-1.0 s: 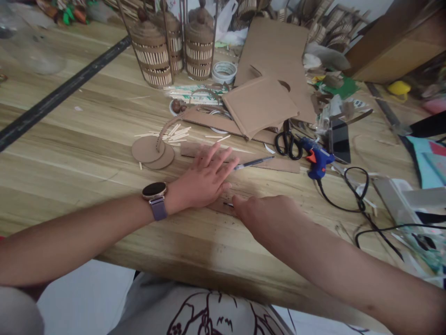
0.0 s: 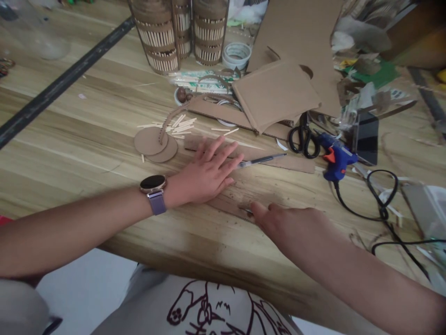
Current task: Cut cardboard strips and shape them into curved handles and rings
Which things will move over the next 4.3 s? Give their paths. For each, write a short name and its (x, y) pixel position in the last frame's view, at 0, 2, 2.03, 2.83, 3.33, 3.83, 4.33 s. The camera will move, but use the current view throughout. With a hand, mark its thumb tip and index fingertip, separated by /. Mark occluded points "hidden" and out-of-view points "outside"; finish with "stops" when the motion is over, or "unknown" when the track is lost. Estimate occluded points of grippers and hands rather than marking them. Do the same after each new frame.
black and yellow utility knife: (249, 212) (271, 225) (271, 225) (267, 217) (264, 211) (231, 199) (226, 196)
narrow cardboard strip: (213, 203) (225, 205) (226, 205) (227, 205) (221, 201) (211, 199) (209, 199)
left hand: (231, 179)/(242, 157) (241, 185)/(250, 161) (241, 185)/(250, 161) (240, 185)/(250, 162) (235, 164)/(246, 148) (231, 158)/(240, 146) (231, 158)/(240, 148)
right hand: (282, 220)/(259, 217) (304, 232)/(279, 226) (305, 233)/(280, 226) unknown

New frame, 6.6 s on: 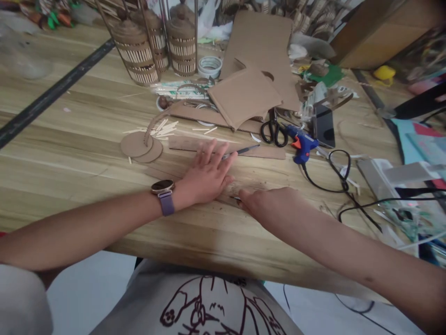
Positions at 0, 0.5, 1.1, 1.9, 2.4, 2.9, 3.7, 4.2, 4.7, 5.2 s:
black and yellow utility knife: (238, 199) (261, 209) (286, 220) (208, 185) (208, 185) (266, 209) (326, 202) (306, 196) stops
narrow cardboard strip: (217, 198) (217, 197) (218, 196) (192, 187) (194, 185) (200, 186) (202, 188) (209, 203) (205, 202) (207, 196)
left hand: (232, 178)/(234, 155) (230, 178)/(233, 156) (231, 178)/(234, 157) (206, 157)/(208, 138) (206, 158)/(207, 139) (205, 159)/(207, 141) (187, 183)/(191, 178) (193, 206)/(191, 206) (196, 199)/(195, 201) (182, 211)/(199, 197)

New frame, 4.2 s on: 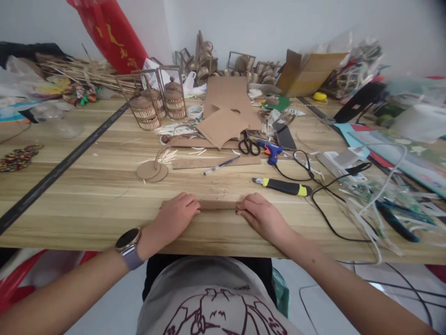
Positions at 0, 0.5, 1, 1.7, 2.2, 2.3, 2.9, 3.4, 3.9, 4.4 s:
black and yellow utility knife: (282, 187) (282, 187) (282, 187) (282, 187) (282, 187) (282, 187) (292, 185) (318, 253) (314, 271) (300, 272)
narrow cardboard strip: (209, 205) (206, 203) (206, 199) (204, 206) (207, 201) (208, 200) (209, 204) (206, 209) (221, 207) (214, 209)
left hand: (197, 210)/(196, 211) (198, 201)/(198, 205) (189, 212)/(200, 200) (182, 234)/(194, 208) (179, 227)/(198, 203) (177, 226)/(197, 205) (185, 225)/(202, 201) (179, 227)/(195, 205) (212, 223)/(223, 214) (228, 215)/(232, 207)
right hand: (240, 209)/(238, 212) (238, 204)/(238, 210) (238, 204)/(235, 195) (249, 205)/(238, 198) (253, 205)/(242, 199) (260, 201)/(249, 194) (296, 190)/(287, 185) (324, 249)/(307, 262) (316, 263)/(308, 279) (300, 264)/(293, 281)

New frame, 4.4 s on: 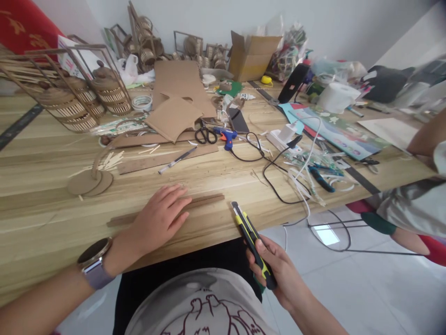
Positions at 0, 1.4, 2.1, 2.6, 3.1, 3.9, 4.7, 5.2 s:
black and yellow utility knife: (254, 245) (261, 208) (242, 199) (240, 194) (236, 191) (234, 191) (234, 193) (225, 193)
narrow cardboard strip: (171, 208) (166, 210) (168, 208) (168, 208) (166, 207) (168, 206) (175, 207) (177, 218)
left hand: (186, 211)/(191, 201) (199, 230)/(209, 205) (189, 238)/(203, 207) (188, 231)/(201, 205) (186, 228)/(199, 207) (187, 219)/(196, 197) (195, 217)/(202, 195) (206, 216)/(205, 189)
right hand: (253, 238)/(251, 254) (255, 212)/(253, 192) (245, 205)/(234, 190) (244, 198)/(233, 188) (243, 193)/(231, 185) (238, 196)/(227, 187) (234, 197)/(225, 186) (226, 198)/(217, 188)

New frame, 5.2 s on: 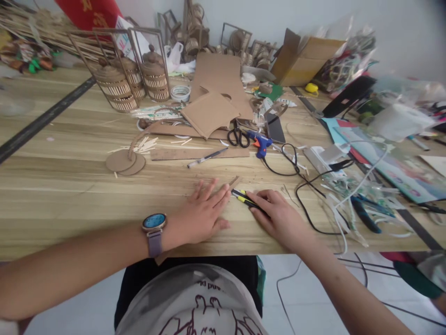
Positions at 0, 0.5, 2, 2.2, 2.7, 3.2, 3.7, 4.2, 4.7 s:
black and yellow utility knife: (252, 204) (252, 203) (242, 201) (240, 202) (229, 212) (228, 212) (220, 212) (211, 227) (210, 228)
narrow cardboard strip: (199, 216) (198, 214) (198, 202) stops
left hand: (228, 222)/(231, 194) (217, 217)/(242, 185) (202, 207)/(233, 184) (200, 209)/(234, 184) (201, 209)/(234, 185) (192, 217)/(224, 195) (192, 216)/(225, 193) (192, 216)/(226, 194) (207, 204)/(224, 194)
right hand: (253, 209)/(244, 195) (253, 209)/(243, 195) (243, 204)/(236, 191) (242, 207)/(236, 193) (236, 218)/(230, 203) (234, 219)/(229, 204) (228, 222)/(223, 206) (223, 232)/(216, 214) (222, 235)/(217, 217)

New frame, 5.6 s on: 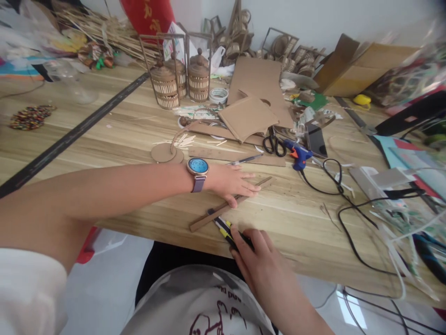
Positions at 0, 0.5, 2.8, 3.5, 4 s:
black and yellow utility knife: (229, 234) (210, 256) (318, 217) stops
narrow cardboard strip: (231, 206) (230, 205) (225, 154) (236, 154) (234, 150)
left hand: (236, 208)/(256, 204) (235, 208)/(256, 203) (229, 159)/(227, 163) (241, 157)/(239, 167) (241, 156)/(241, 165)
right hand: (237, 252)/(232, 231) (223, 266)/(214, 245) unknown

